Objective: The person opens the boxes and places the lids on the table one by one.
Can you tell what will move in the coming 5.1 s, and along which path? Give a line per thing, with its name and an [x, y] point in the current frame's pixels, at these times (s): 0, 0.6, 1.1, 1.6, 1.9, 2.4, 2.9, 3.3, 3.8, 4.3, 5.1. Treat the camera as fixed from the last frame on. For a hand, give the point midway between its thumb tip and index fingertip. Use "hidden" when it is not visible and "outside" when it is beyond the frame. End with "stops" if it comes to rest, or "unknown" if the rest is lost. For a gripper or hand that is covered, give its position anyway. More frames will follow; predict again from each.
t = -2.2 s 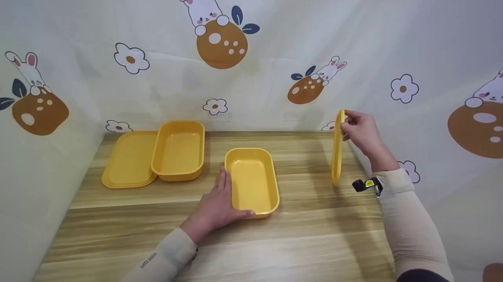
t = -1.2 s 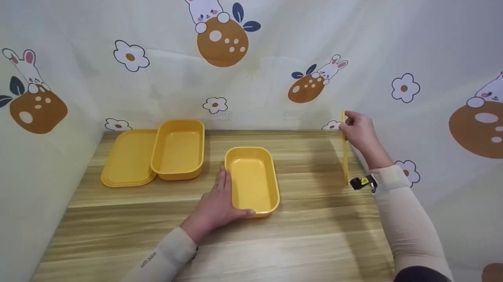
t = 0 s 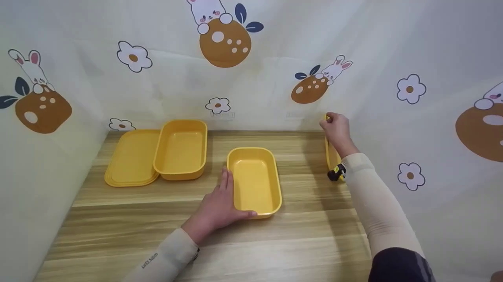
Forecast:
left hand: [239, 194] [239, 194] [239, 194] [239, 194] [239, 194] [239, 194] [239, 194] [239, 193] [239, 193] [226, 187] [226, 193]
right hand: [321, 120] [311, 132] [305, 138] [302, 140] stops

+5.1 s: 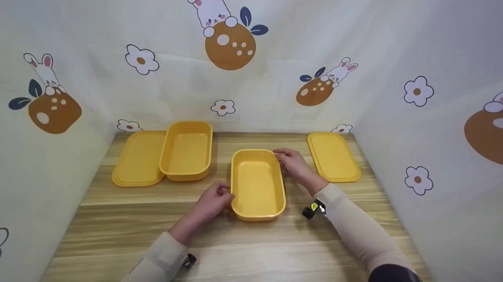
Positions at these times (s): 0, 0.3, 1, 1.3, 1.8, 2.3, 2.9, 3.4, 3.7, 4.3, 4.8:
yellow plastic box: [258, 184] [258, 184] [257, 185] [258, 184] [258, 183] [260, 177] [263, 172] [268, 167] [272, 163] [282, 156] [287, 152]
left hand: [230, 194] [231, 195] [230, 195] [230, 193] [230, 191] [230, 183] [235, 178] [241, 173] [246, 170] [255, 162] [261, 159]
right hand: [270, 155] [269, 158] [269, 159] [269, 158] [270, 157] [274, 153] [278, 149] [283, 146] [286, 144] [295, 140] [301, 138]

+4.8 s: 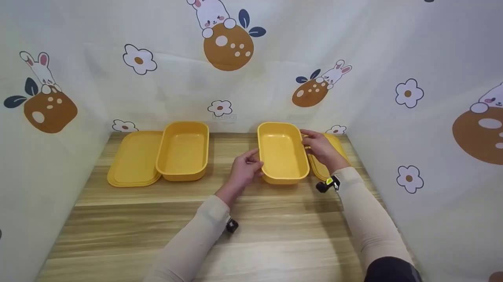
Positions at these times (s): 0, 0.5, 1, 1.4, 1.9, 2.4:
yellow plastic box: [283, 152] [287, 149] [290, 148] [292, 148] [293, 150] [294, 152]
left hand: [258, 158] [263, 155] [267, 153] [268, 153] [270, 155] [271, 157]
right hand: [296, 138] [301, 136] [304, 136] [305, 136] [307, 138] [308, 139]

